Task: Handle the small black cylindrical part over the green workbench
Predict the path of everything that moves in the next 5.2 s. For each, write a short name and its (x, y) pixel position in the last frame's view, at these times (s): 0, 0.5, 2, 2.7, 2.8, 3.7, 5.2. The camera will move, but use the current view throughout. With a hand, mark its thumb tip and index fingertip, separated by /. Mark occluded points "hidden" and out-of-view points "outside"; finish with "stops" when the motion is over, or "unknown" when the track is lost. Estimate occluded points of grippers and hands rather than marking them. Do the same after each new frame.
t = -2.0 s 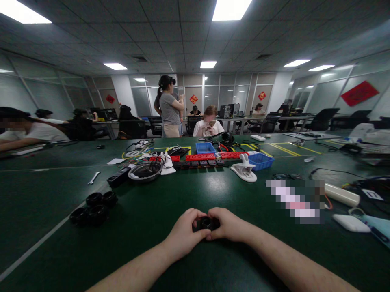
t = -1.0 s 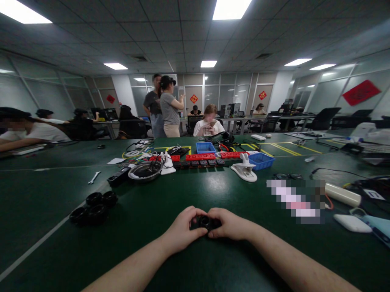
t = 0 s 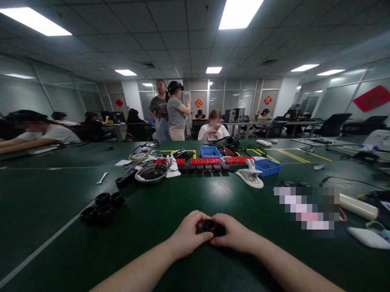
right hand: (213, 245)/(209, 230) (217, 247)/(213, 234) (214, 244)/(210, 230) (211, 239)/(213, 229) (211, 236)/(213, 229) (215, 244)/(214, 233) (216, 247)/(212, 234)

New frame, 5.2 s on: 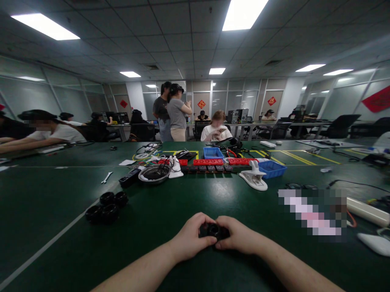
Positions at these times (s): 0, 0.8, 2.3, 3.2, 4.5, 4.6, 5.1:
right hand: (219, 249)/(215, 236) (213, 241)/(217, 231) (215, 247)/(218, 235) (219, 251)/(215, 236) (217, 247)/(212, 230) stops

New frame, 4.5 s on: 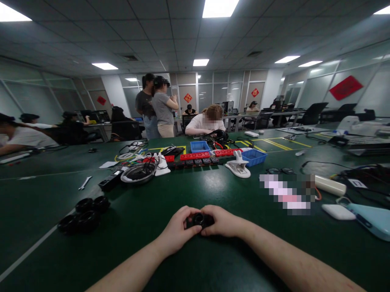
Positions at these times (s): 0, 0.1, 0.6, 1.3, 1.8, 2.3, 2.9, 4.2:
right hand: (203, 236)/(198, 221) (204, 236)/(199, 223) (205, 234)/(201, 223) (196, 228)/(203, 221) (203, 237)/(199, 223) (204, 235)/(201, 224) (197, 225)/(202, 219) (199, 235)/(203, 222)

